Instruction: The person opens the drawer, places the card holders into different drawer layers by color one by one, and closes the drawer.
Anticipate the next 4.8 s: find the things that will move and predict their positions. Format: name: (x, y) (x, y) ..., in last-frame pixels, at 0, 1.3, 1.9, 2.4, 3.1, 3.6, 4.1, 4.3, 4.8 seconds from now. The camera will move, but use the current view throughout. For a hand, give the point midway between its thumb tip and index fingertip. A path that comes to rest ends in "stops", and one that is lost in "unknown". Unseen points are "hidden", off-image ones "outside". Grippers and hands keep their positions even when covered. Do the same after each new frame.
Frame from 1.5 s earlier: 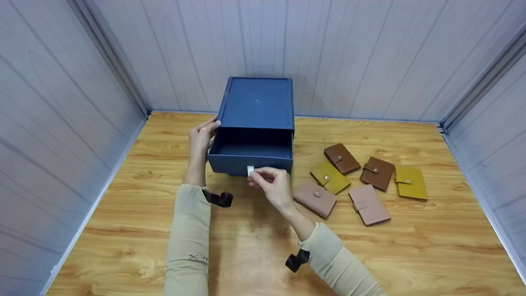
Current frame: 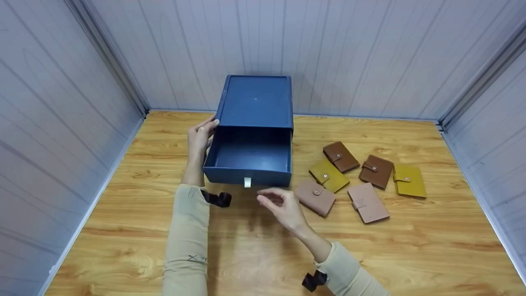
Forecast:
right hand: (255, 194) (292, 197) (301, 192) (304, 191) (304, 193) (305, 192) (306, 192) (306, 190) (310, 187)

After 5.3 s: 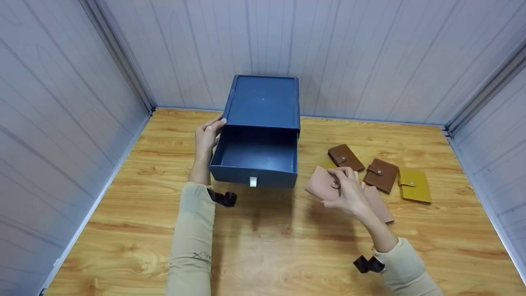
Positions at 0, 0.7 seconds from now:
pink card holder: (326, 186) (327, 174)

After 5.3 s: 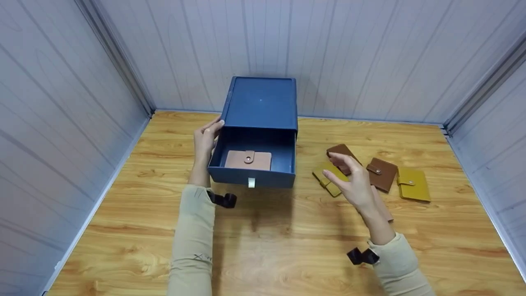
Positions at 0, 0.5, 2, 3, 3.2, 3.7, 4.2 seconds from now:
pink card holder: (379, 205) (379, 205) (368, 205) (367, 203) (367, 202) (364, 197) (359, 189)

